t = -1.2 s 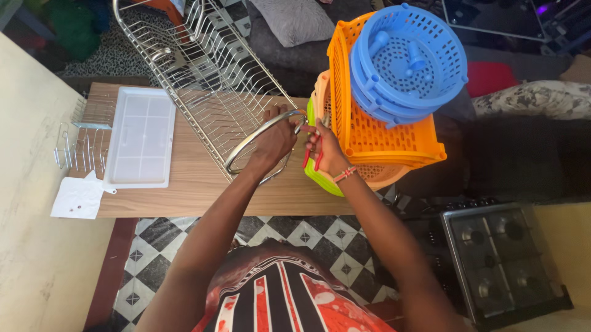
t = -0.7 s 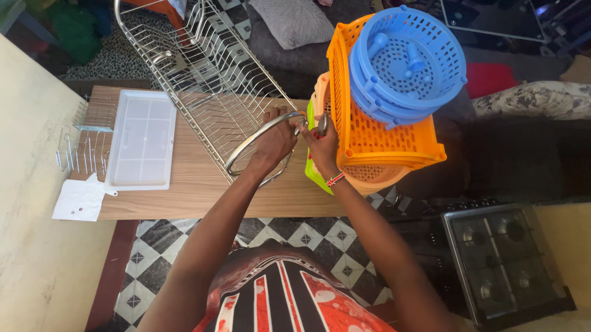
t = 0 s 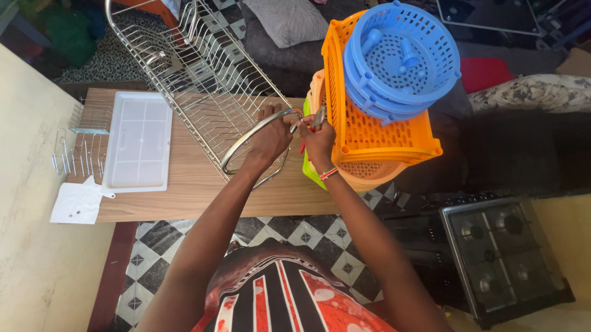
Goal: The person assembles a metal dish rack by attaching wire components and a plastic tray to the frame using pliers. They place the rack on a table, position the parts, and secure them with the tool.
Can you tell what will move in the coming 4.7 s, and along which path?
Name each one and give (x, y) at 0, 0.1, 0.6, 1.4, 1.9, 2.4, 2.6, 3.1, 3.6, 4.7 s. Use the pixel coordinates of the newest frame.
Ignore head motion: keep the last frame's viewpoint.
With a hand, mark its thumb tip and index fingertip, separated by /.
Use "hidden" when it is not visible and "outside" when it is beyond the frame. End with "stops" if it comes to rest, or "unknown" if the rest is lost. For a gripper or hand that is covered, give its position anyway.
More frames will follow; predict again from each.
red-handled pliers: (314, 126) (311, 128) (312, 129) (309, 134) (310, 133) (315, 141) (320, 158) (301, 221) (313, 287) (324, 284)
left hand: (291, 122)/(282, 111) (291, 122)/(284, 114) (291, 121)/(282, 110) (291, 122)/(281, 110) (291, 123)/(282, 112) (287, 125)/(281, 111) (291, 124)/(283, 110) (291, 128)/(281, 130) (305, 141)/(307, 129) (323, 250)/(328, 249)
right hand: (298, 122)/(303, 122) (295, 123)/(303, 119) (299, 120)/(300, 120) (297, 127)/(302, 122) (296, 126)/(304, 120) (304, 135)/(308, 134) (309, 157)/(308, 155) (311, 211)/(309, 209) (328, 277)/(327, 277) (338, 276)/(335, 275)

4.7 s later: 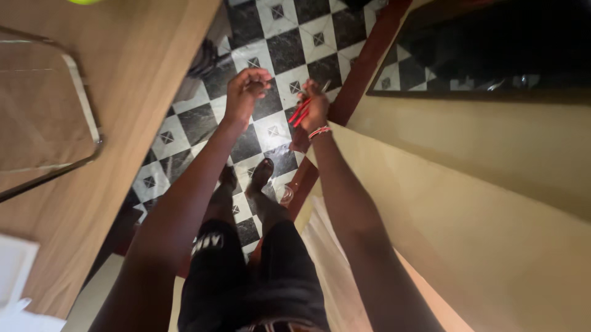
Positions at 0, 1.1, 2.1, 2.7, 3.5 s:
red-handled pliers: (307, 104) (288, 98) (252, 157) outside (57, 318)
left hand: (260, 81)/(264, 73) (255, 90)/(257, 86) (219, 159)/(220, 152) outside outside
right hand: (310, 80)/(307, 81) (285, 98)/(287, 99) (239, 141)/(236, 133) outside (46, 329)/(39, 319)

